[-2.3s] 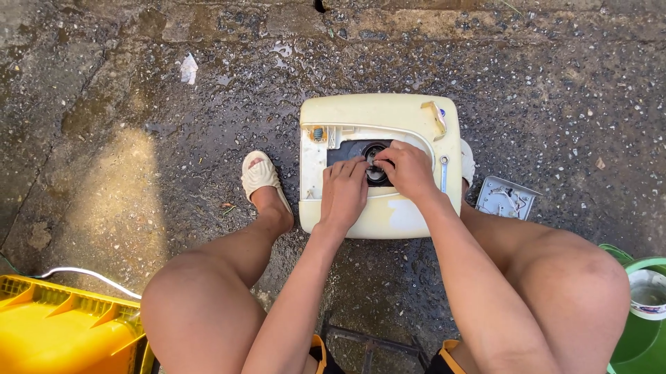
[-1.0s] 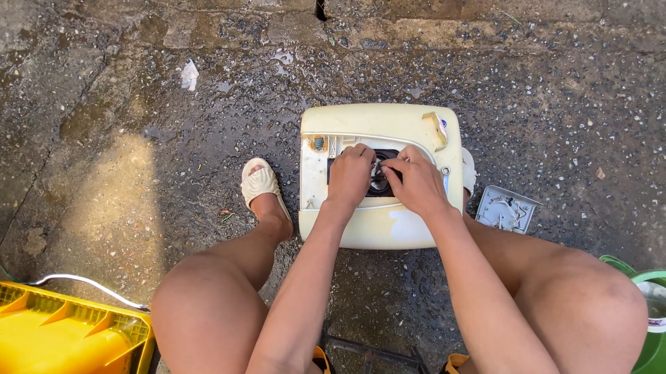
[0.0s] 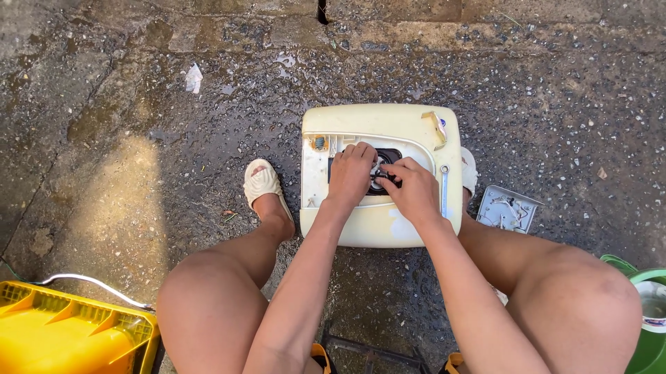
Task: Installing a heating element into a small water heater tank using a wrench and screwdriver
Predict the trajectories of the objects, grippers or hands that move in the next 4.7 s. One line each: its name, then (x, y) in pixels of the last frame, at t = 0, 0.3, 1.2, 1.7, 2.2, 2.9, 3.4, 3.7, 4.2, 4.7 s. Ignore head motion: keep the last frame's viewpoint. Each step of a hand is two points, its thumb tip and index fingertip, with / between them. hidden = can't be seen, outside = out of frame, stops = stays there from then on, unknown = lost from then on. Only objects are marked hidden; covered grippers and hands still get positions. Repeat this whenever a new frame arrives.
metal clamp bracket: (436, 129) (436, 129) (436, 129) (433, 131) (377, 170) (379, 170) stops
left hand: (364, 169)/(371, 164) (366, 165)/(372, 163) (375, 162)/(371, 162) (376, 157)/(370, 156) stops
right hand: (383, 184)/(382, 171) (382, 175)/(380, 172) (381, 176)/(381, 174) (442, 144)/(442, 136) (391, 178)/(384, 175) (392, 176)/(390, 174) (390, 173)/(389, 169) (389, 172)/(389, 168) (444, 155)/(442, 155) (421, 163)/(422, 165)

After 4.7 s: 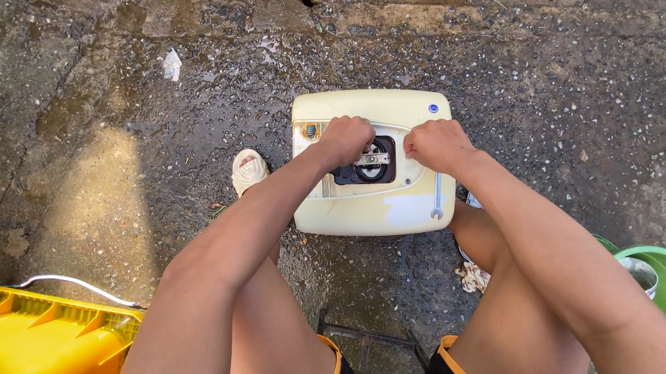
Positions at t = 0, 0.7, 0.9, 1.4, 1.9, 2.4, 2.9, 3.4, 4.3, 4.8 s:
small metal washer: (407, 156) (382, 156) (378, 157) (378, 154) (375, 160) (375, 160) hidden hidden hidden hidden
small metal nut: (408, 181) (408, 181) (408, 181) (408, 181) (405, 184) (385, 162) (367, 157) stops
right hand: (412, 153)/(413, 155) (390, 159)/(386, 156) (385, 160)/(381, 157) (388, 157)/(383, 154) (412, 180)/(419, 179) (398, 168)/(394, 163) (384, 159)/(378, 159) (382, 159)/(379, 160) (382, 158)/(379, 158) (389, 155)/(382, 156)

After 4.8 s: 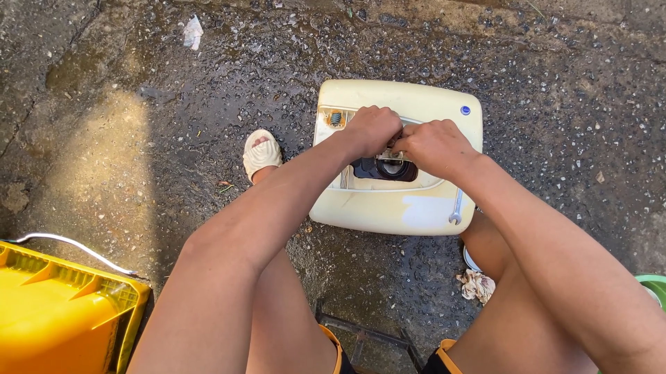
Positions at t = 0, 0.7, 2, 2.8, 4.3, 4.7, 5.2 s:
heating element with round flange: (390, 163) (388, 162) (388, 163) (389, 163) (388, 162) (388, 157) (383, 151)
left hand: (385, 140)/(385, 141) (384, 142)/(382, 139) (382, 142)/(384, 147) (382, 141)/(384, 141) (385, 142)/(384, 143) (381, 151)/(386, 140) (373, 148)/(387, 141)
right hand: (409, 154)/(402, 154) (407, 153)/(400, 153) (406, 151)/(400, 154) (409, 151)/(400, 155) (426, 142)/(421, 142) (449, 181)/(460, 174) (446, 186)/(449, 178)

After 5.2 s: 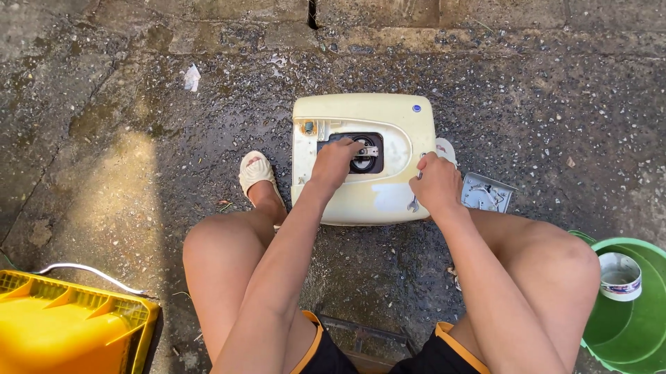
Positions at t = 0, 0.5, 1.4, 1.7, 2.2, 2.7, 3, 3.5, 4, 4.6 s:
silver socket-end wrench: (418, 183) (422, 181) (379, 134) (379, 137) (372, 148) stops
left hand: (351, 154)/(363, 147) (351, 155)/(365, 147) (373, 154)/(375, 152) (364, 154)/(365, 152) (364, 152)/(370, 158) (364, 153)/(368, 161) (365, 153)/(369, 162) (366, 154)/(372, 160) (348, 164)/(353, 159) (340, 180)/(356, 165)
right hand: (420, 180)/(422, 172) (422, 178)/(427, 168) (387, 141)/(381, 136) (377, 147)/(377, 142) (385, 148)/(382, 155) (386, 153)/(383, 162) (387, 154)/(382, 165) (385, 151)/(385, 162) (387, 147)/(390, 167) (382, 149)/(384, 158)

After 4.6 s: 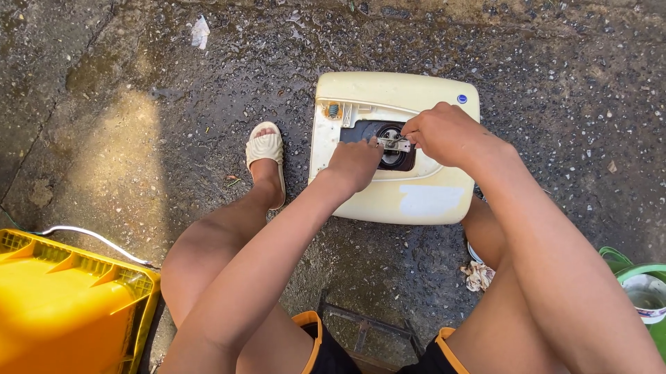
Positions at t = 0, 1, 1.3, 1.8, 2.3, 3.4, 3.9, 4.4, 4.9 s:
right hand: (415, 136)/(416, 146) (422, 134)/(416, 152) (417, 140)/(415, 149) (419, 137)/(418, 160) (420, 140)/(417, 149) (419, 140)/(414, 149) (416, 136)/(419, 148) (420, 140)/(417, 155) (417, 142)/(415, 147)

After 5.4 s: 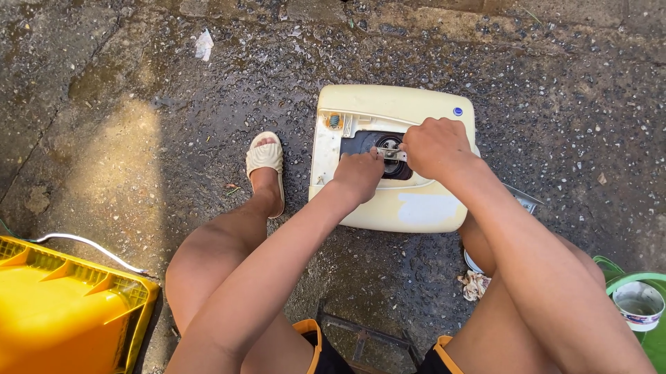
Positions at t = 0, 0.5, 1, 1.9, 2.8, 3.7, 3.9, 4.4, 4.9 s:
silver socket-end wrench: (400, 149) (410, 144) (398, 98) (384, 113) (386, 128) (392, 135) (393, 137) (399, 133) (398, 142)
long steel screwdriver shaft: hidden hidden hidden hidden (514, 221) (464, 87) (447, 75) (416, 84) (426, 107)
left hand: (363, 178)/(378, 157) (394, 159)/(399, 144) (406, 119)/(410, 117) (394, 124)/(401, 123) (391, 135)/(394, 137) (383, 143)/(384, 142) (383, 146)/(384, 144) stops
right hand: (411, 144)/(418, 151) (423, 142)/(427, 149) (555, 219)/(552, 214) (486, 226)/(484, 223) (531, 211)/(539, 213) (510, 42)/(524, 39) (483, 25)/(494, 23) (424, 42)/(430, 36) (423, 122)/(441, 92)

